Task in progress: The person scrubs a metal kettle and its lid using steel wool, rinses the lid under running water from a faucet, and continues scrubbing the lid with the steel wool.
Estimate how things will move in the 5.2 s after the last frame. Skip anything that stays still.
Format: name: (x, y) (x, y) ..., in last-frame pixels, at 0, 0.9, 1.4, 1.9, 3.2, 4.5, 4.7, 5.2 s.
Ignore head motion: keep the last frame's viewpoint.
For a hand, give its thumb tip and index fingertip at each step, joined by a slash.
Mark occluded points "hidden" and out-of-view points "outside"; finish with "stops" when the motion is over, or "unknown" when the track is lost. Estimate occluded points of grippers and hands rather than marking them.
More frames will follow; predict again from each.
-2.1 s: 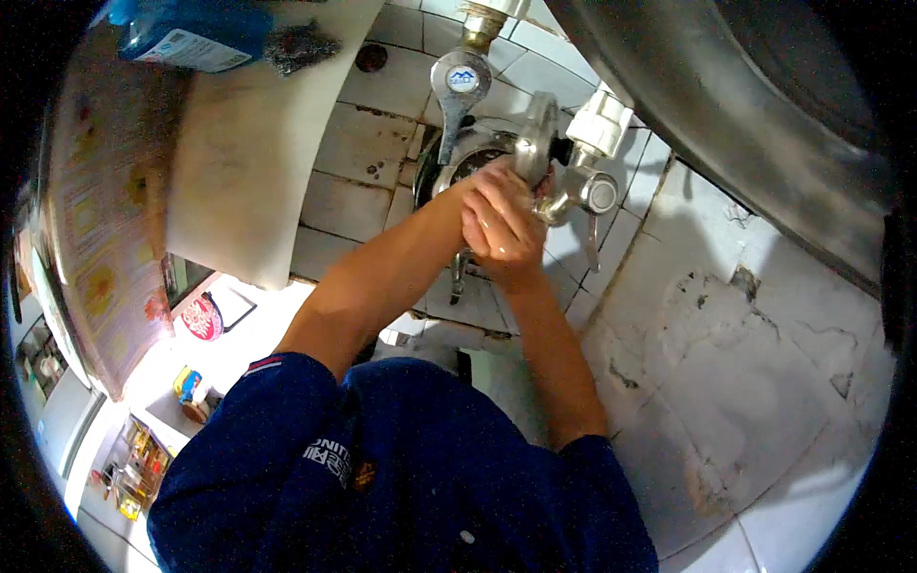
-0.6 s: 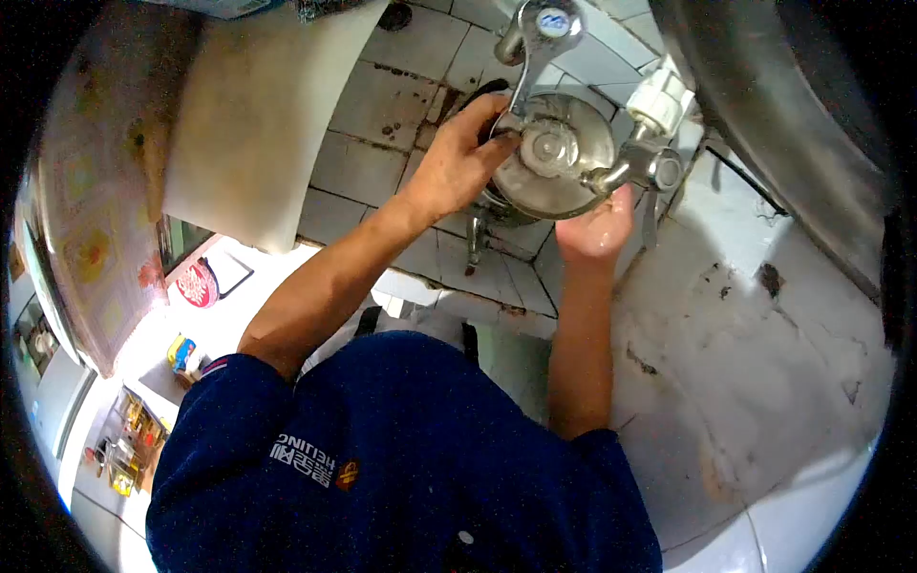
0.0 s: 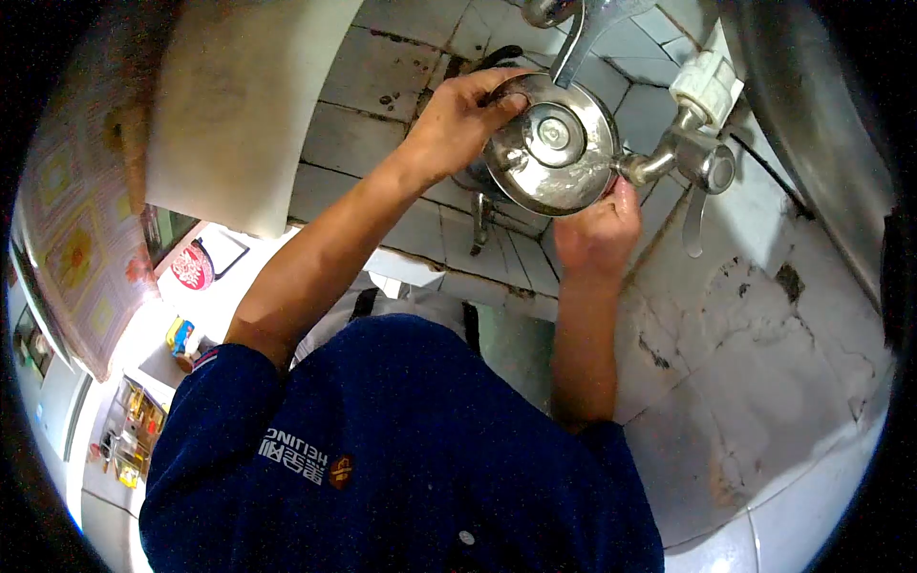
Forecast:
steel kettle lid with black knob: (553, 145) (561, 139) (574, 147) (556, 147) (567, 153) (564, 149) (562, 147) (568, 154)
left hand: (524, 102)/(533, 83) (560, 108)/(552, 81) (583, 229)/(535, 65) (526, 158)/(499, 45) (524, 121)/(517, 89) (531, 94)/(519, 95) (529, 92)/(511, 95) (551, 181)/(595, 83)
right hand: (612, 171)/(589, 141) (591, 132)/(592, 120) (612, 149)/(583, 111) unknown

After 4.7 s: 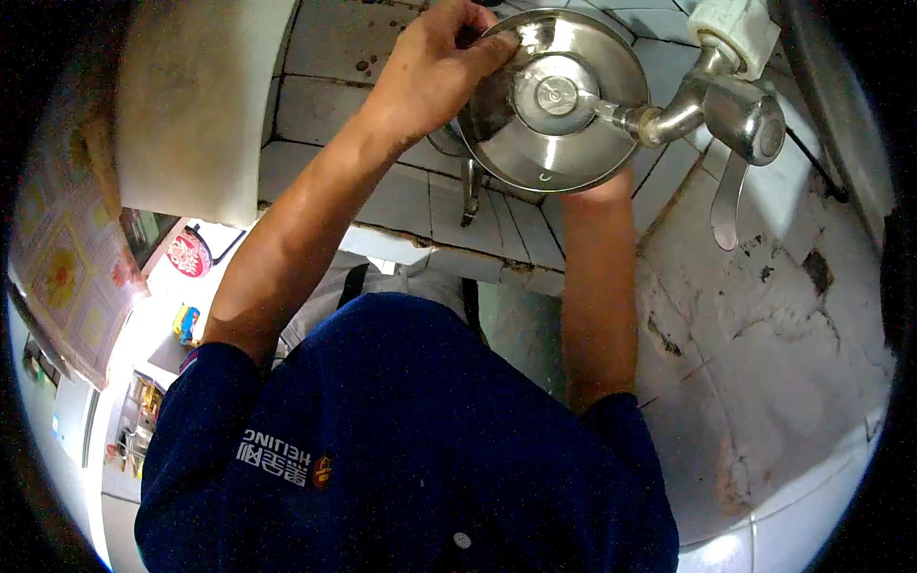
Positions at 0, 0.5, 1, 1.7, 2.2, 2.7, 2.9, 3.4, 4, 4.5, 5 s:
steel kettle lid with black knob: (553, 100) (556, 106) (559, 100) (569, 107) (516, 75) (529, 74) (528, 74) (544, 75) (509, 89) (383, 114) (266, 121)
metal faucet lever handle: (728, 205) (728, 205) (728, 205) (728, 205) (728, 205) (728, 205) (728, 205) (728, 205) (697, 193) (679, 209) (679, 209)
left hand: (509, 37)/(487, 42) (537, 142)/(586, 13) (539, 143)/(561, 36) (545, 148)/(554, 67) outside/(535, 42) (484, 1)/(553, 35) outside/(553, 27) (524, 61)/(545, 48) (462, 108)/(502, 59) (320, 167)/(374, 65) (219, 204)/(248, 64)

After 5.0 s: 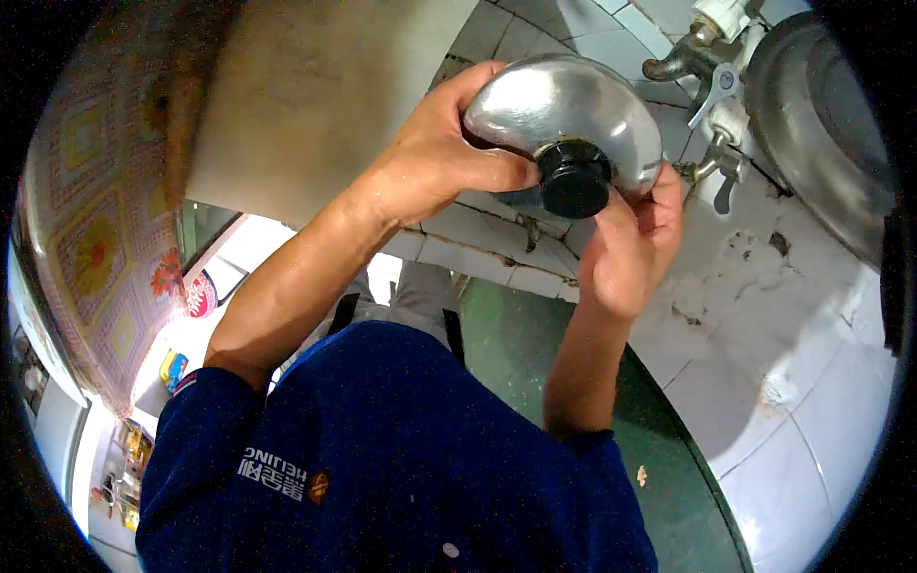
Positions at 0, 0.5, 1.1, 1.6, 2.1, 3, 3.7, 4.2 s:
steel kettle lid with black knob: (563, 133) (556, 137) (574, 140) (582, 148) (591, 157) (583, 170) (527, 137) (368, 109)
left hand: (538, 170)/(541, 92) (537, 167)/(536, 65) (586, 222)/(556, 50) (580, 198)/(574, 59) (592, 222)/(595, 126) (578, 225)/(581, 114) (486, 145)/(485, 59) (354, 115)/(333, 54)
right hand: (598, 186)/(634, 142) (611, 176)/(613, 135) (626, 202)/(607, 145) (640, 205)/(614, 149) (670, 216)/(628, 150) (673, 222)/(622, 158) (625, 160)/(565, 113) (485, 56)/(436, 60)

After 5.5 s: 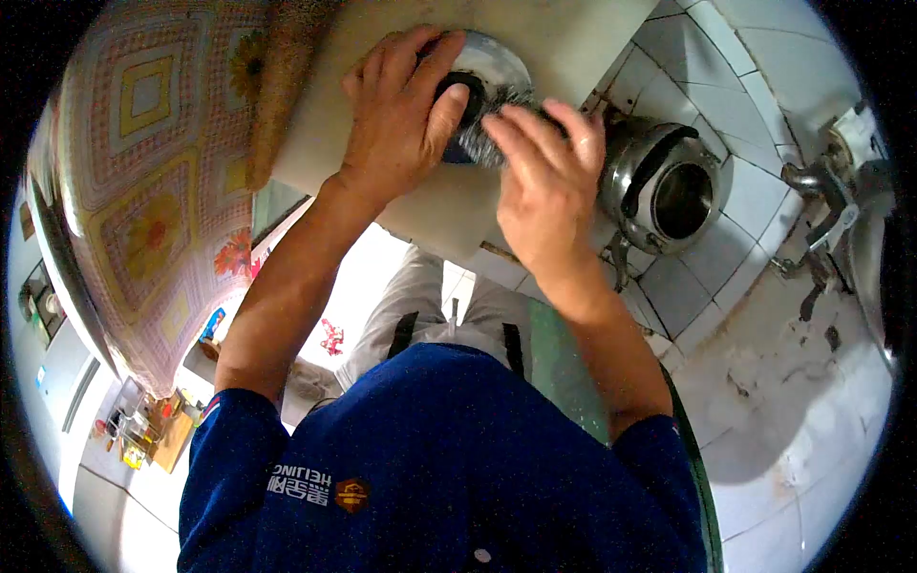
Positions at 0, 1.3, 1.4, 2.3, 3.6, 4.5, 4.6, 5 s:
steel wool scrubber: (503, 126) (492, 132) (469, 162) (464, 168) (510, 92) (508, 111) (511, 97) (500, 80)
left hand: (459, 95)/(455, 46) (458, 90)/(456, 38) (456, 86)/(454, 37) (458, 74)/(456, 24) (454, 83)/(452, 35) (459, 72)/(449, 18) (458, 77)/(447, 19) (454, 74)/(455, 24)
right hand: (507, 157)/(494, 130) (484, 137)/(493, 97) (473, 163)/(477, 129) (455, 163)/(468, 139) (499, 95)/(530, 76) (490, 109)/(516, 91) (494, 108)/(525, 91) (491, 92)/(512, 68)

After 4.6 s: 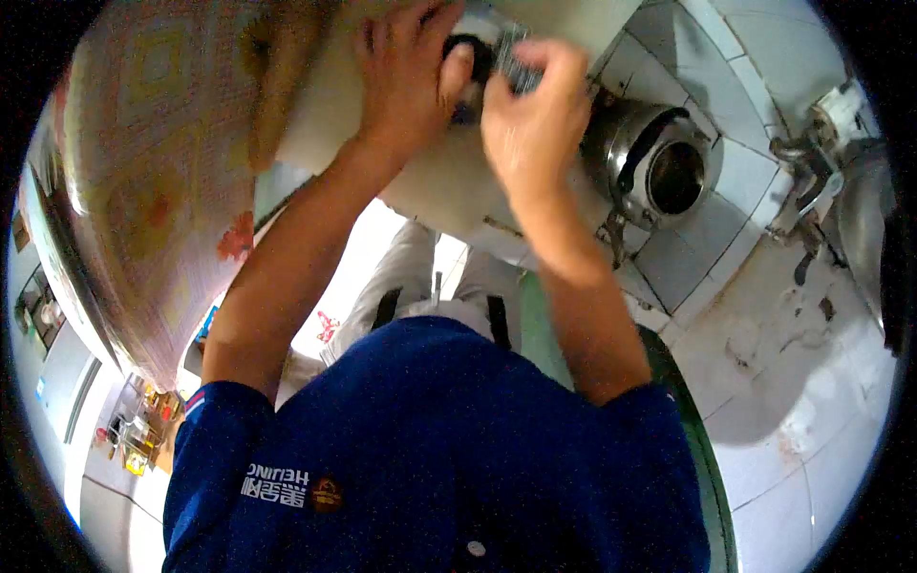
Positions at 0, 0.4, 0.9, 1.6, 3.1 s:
steel wool scrubber: (519, 66) (509, 53) (508, 29) (517, 48) (511, 74)
right hand: (500, 80)/(529, 64) (497, 67)/(517, 45) (493, 32)/(508, 7) (507, 54)/(515, 30) (498, 79)/(511, 72)

